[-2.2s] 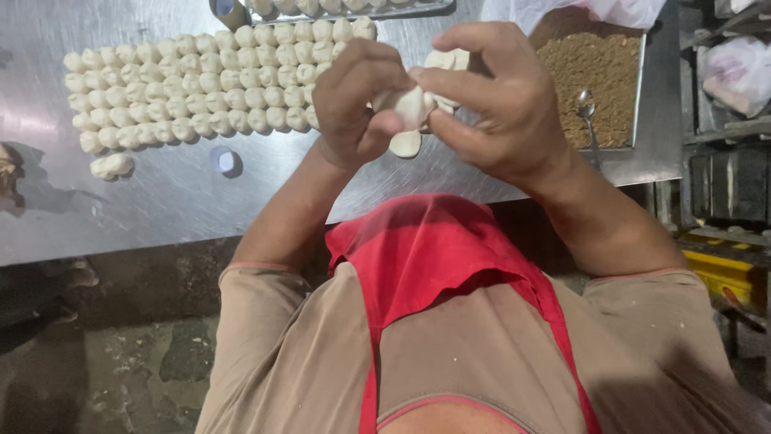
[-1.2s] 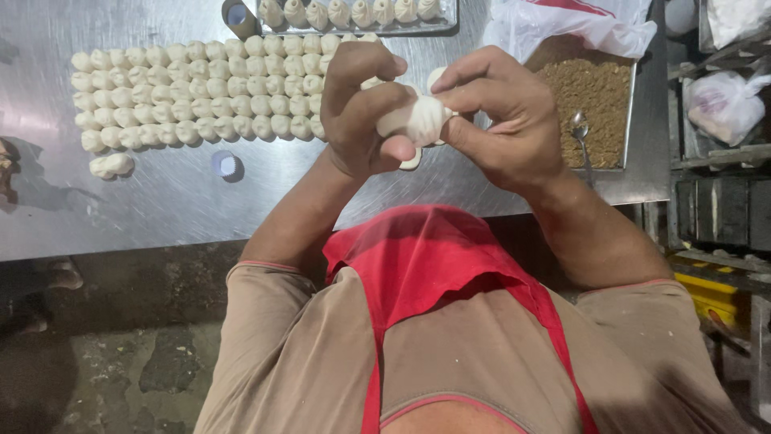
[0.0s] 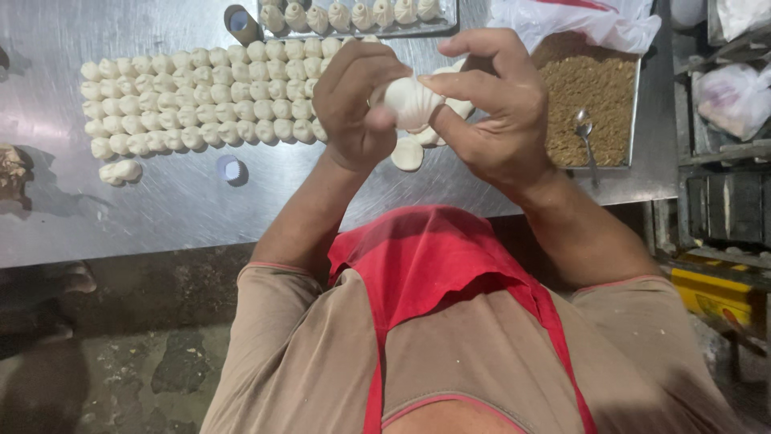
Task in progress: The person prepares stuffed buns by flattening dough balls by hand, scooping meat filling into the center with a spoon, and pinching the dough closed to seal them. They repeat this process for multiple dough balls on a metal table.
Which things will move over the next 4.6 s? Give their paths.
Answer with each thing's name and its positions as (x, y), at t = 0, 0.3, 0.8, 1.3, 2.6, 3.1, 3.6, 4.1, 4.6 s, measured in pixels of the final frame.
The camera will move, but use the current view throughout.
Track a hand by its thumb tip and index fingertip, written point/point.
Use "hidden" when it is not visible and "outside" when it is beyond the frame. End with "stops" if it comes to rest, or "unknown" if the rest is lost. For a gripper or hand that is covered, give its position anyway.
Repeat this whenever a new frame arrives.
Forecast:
pleated stuffed bun: (411, 102) (415, 110) (382, 114) (362, 143) (405, 190) (421, 202) (424, 192) (426, 196) (420, 197)
white fluted paper liner: hidden hidden hidden hidden hidden hidden hidden (259, 160) (300, 165)
left hand: (400, 132)/(397, 67) (424, 156)/(399, 73) (418, 140)/(379, 91) (388, 142)/(360, 121) (291, 184)/(291, 182) (296, 176)/(294, 174) (268, 177)/(266, 169) (268, 169)/(264, 168) (302, 176)/(299, 173)
right hand: (437, 107)/(429, 85) (437, 116)/(432, 106) (407, 120)/(409, 98) (395, 140)/(385, 121) (413, 191)/(412, 181) (430, 202)/(431, 194) (439, 196)/(436, 188) (438, 197)/(437, 191) (428, 196)/(427, 187)

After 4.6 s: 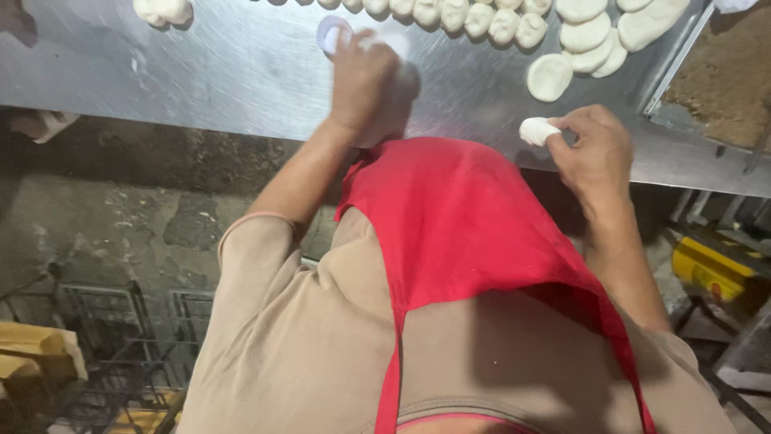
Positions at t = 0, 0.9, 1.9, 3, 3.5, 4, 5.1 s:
pleated stuffed bun: (538, 131) (451, 60) (438, 84) outside hidden hidden hidden
white fluted paper liner: (392, 46) (443, 60) (434, 89) outside hidden hidden hidden
left hand: (389, 61)/(387, 56) (373, 86)/(377, 76) (438, 40)/(461, 55) outside outside outside unknown
right hand: (551, 133)/(552, 122) (463, 60)/(465, 48) (448, 82)/(447, 77) outside unknown

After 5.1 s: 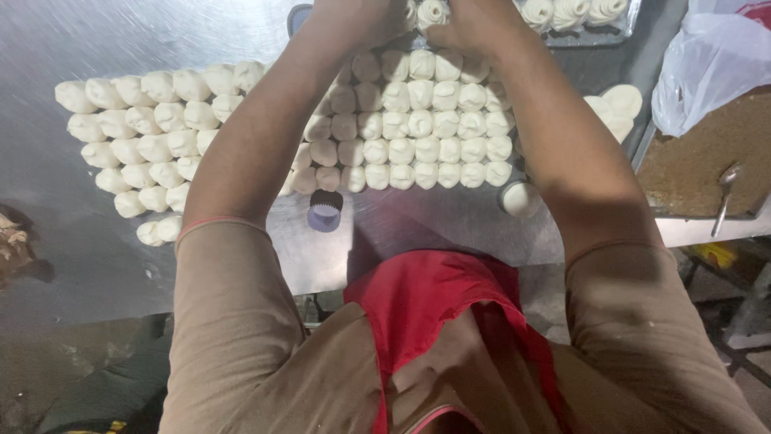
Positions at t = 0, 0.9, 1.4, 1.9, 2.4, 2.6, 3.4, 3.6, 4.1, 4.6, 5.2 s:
flat dough round for a stuffed bun: (518, 199) (563, 181) (507, 187) (558, 224) (558, 217) (551, 219) (539, 220) (542, 221) (552, 201) (585, 177) (544, 195)
metal spoon: (725, 194) (725, 194) (694, 179) (689, 181) (684, 183) (679, 182) (672, 183) (671, 183) (654, 180) (659, 193) (634, 193)
right hand: (426, 34)/outside (704, 249)/(710, 242) (701, 207)/(717, 204) (715, 208)/(720, 208) (723, 215)/(717, 206) (716, 210)/(712, 203) (689, 203)/(687, 198) (695, 206)/(689, 190) (677, 194)/(667, 183) (687, 204)/(675, 195) (665, 210)/(654, 199)

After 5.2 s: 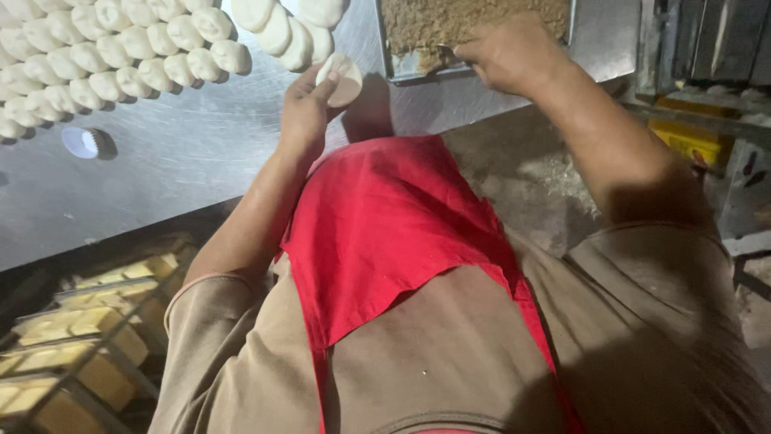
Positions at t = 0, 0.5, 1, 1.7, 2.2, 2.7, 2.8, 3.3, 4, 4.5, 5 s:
flat dough round for a stuffed bun: (340, 81) (345, 75) (337, 85) (407, 20) (411, 24) (397, 37) (400, 42) (342, 82) (272, 118) (239, 130) (226, 129)
metal spoon: (448, 55) (438, 59) (428, 70) outside (445, 16) (517, 8) (518, 5) (520, 41) stops
left hand: (334, 73)/(342, 59) (338, 66)/(347, 58) (328, 77)/(340, 70) (384, 2)/outside (397, 14)/(417, 1) (398, 47)/(394, 12) (405, 54)/(402, 17) (337, 93)/(341, 43) (278, 137)/(264, 92) (248, 134)/(217, 102) (239, 127)/(137, 92)
right hand: (480, 63)/(467, 54) (464, 63)/(452, 58) (448, 70)/(433, 65) (471, 45)/(458, 13) (488, 54)/(473, 30) (523, 39)/(523, 26) (519, 37)/(519, 23) (382, 104)/(368, 60) (316, 117)/(302, 105) (280, 127)/(254, 117) (258, 127)/(243, 120)

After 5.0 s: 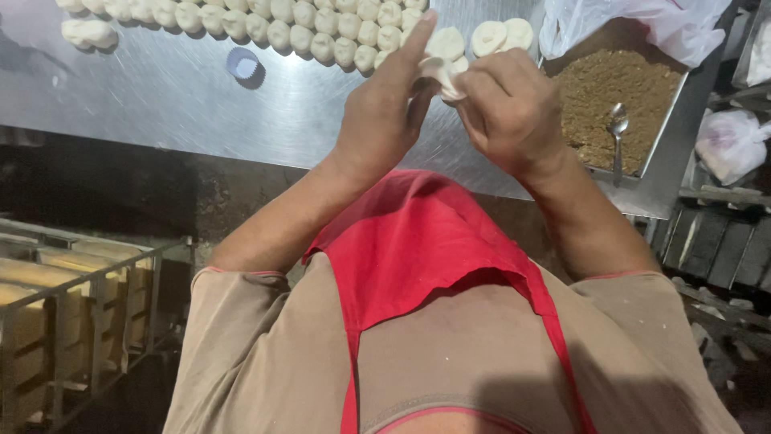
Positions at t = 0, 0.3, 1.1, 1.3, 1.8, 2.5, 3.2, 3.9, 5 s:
flat dough round for a stuffed bun: (438, 78) (441, 55) (456, 53) (447, 60) (443, 69) (441, 60) (416, 70) (412, 64) (425, 66)
left hand: (434, 86)/(428, 16) (432, 83)/(432, 22) (432, 60)/(449, 10) (433, 59)/outside (433, 70)/(427, 12) (427, 62)/(437, 11) (405, 41)/(405, 52) (413, 61)/(400, 43) (443, 107)/(413, 24)
right hand: (453, 91)/(459, 76) (464, 81)/(464, 62) (470, 70)/(476, 53) (466, 68)/(465, 52) (456, 73)/(456, 59) (452, 73)/(449, 51) (427, 72)/(432, 53) (435, 77)/(430, 57) (449, 87)/(452, 66)

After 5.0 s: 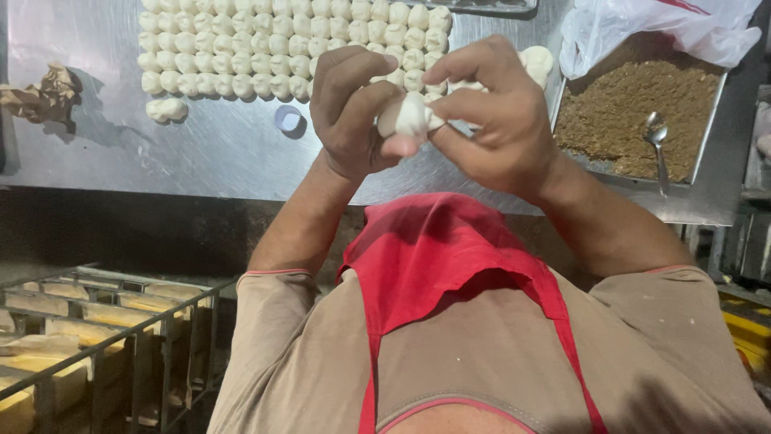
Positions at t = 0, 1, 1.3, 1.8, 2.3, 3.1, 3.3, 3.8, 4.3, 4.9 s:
flat dough round for a stuffed bun: (410, 117) (406, 115) (407, 118) (406, 111) (393, 111) (337, 142) (331, 154) (286, 164) (255, 128) (305, 164)
white fluted paper liner: (288, 119) (288, 119) (288, 119) (288, 119) (288, 119) (288, 119) (288, 119) (288, 119) (288, 119) (188, 184)
left hand: (427, 149)/(396, 85) (434, 132)/(408, 93) (428, 164)/(395, 79) (416, 152)/(404, 85) (418, 125)/(395, 81) (318, 168)/(330, 123) (300, 126)/(324, 128) (270, 147)/(277, 135) (219, 222)/(229, 212) (281, 142)/(319, 133)
right hand: (434, 130)/(432, 114) (440, 127)/(442, 100) (427, 121)/(427, 108) (431, 115)/(427, 97) (423, 112)/(416, 94) (363, 135)/(349, 121) (353, 150)/(338, 128) (300, 160)/(287, 149) (258, 116)/(253, 112) (299, 164)/(294, 152)

